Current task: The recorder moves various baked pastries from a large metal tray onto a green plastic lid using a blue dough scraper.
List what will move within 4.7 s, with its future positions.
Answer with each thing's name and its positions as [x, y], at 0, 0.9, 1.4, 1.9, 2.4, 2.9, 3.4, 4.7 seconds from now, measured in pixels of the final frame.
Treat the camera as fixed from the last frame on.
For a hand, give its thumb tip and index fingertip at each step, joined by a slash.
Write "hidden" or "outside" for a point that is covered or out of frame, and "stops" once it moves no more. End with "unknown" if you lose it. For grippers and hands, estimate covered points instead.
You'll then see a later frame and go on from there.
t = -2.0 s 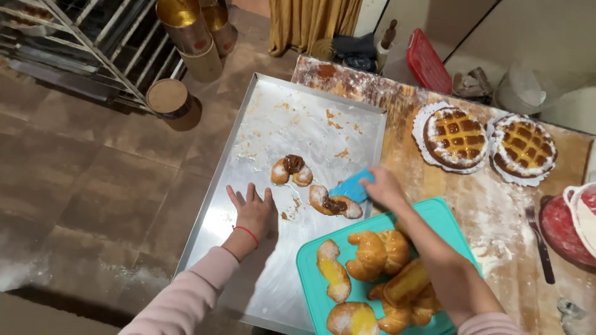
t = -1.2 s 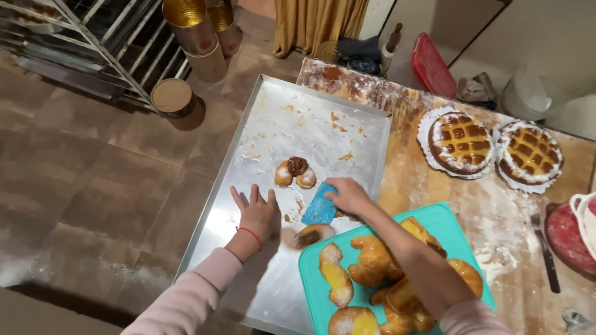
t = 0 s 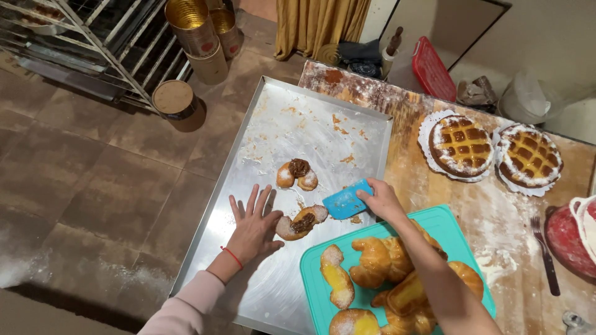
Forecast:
blue dough scraper: [346, 200] [367, 216] [388, 254] [383, 191] [330, 164] [286, 178] [299, 178] [425, 268]
long sugared pastry with caramel filling: [302, 223] [336, 241] [370, 297] [365, 289] stops
horseshoe pastry with caramel swirl: [297, 173] [297, 173] [297, 173] [297, 173] [293, 165] [252, 165] [263, 167] [422, 250]
left hand: [282, 246]/[283, 215] [314, 268]/[314, 239] [354, 330]/[349, 303] [334, 306]/[324, 269] [251, 207]/[226, 160] [246, 206]/[227, 162] [251, 198]/[240, 171] [389, 253]/[386, 231]
right hand: [359, 193]/[363, 189] [371, 210]/[366, 206] [392, 250]/[399, 251] [398, 185]/[395, 181] [341, 159]/[349, 158] [295, 173]/[303, 167] [304, 175]/[305, 172] [436, 273]/[431, 264]

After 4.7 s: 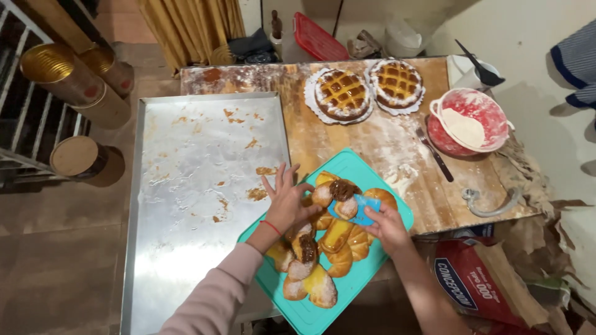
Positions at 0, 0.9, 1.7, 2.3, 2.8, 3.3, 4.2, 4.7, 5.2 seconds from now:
blue dough scraper: [359, 210] [362, 209] [372, 169] [377, 207] [369, 203] [368, 190] [431, 194] [378, 203] [354, 193]
horseshoe pastry with caramel swirl: [338, 195] [331, 196] [332, 183] [331, 198] [332, 198] [330, 207] [332, 206] [331, 206] [322, 211]
left hand: [320, 211]/[312, 194] [316, 212]/[308, 199] [320, 183]/[312, 177] [323, 207]/[310, 194] [324, 210]/[309, 198] [333, 233]/[309, 219] [232, 257]/[216, 240] [333, 241]/[325, 221] [337, 257]/[327, 235]
right hand: [368, 209]/[363, 204] [371, 205]/[367, 201] [383, 170]/[388, 171] [389, 209]/[388, 205] [378, 205]/[377, 198] [378, 195]/[380, 189] [441, 205]/[448, 200] [388, 213]/[394, 202] [364, 203]/[371, 193]

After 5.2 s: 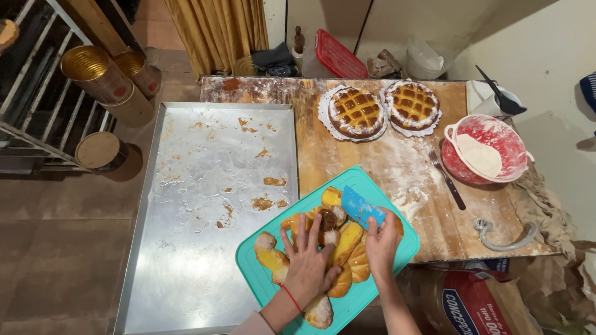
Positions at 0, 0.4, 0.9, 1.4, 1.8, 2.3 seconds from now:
blue dough scraper: [361, 208] [430, 231] [439, 240] [399, 273] [376, 266] [379, 257]
long sugared pastry with caramel filling: [305, 261] [305, 261] [305, 261] [305, 261] [284, 244] [289, 237]
horseshoe pastry with caramel swirl: [328, 223] [329, 223] [329, 223] [329, 223] [312, 211] [316, 204]
large metal baking tray: [220, 212] [220, 212] [220, 212] [217, 210] [194, 201] [122, 203]
green plastic lid with pastries: [329, 255] [329, 255] [329, 255] [335, 253] [315, 246] [321, 235]
left hand: [339, 271]/[330, 248] [291, 268]/[282, 239] [123, 302]/[108, 295] [117, 328]/[138, 302] [77, 332]/[98, 294] outside/[10, 320]
right hand: [370, 220]/[379, 211] [437, 244]/[446, 240] [446, 253]/[450, 248] [410, 288]/[401, 283] [387, 283]/[378, 276] [387, 268]/[381, 264]

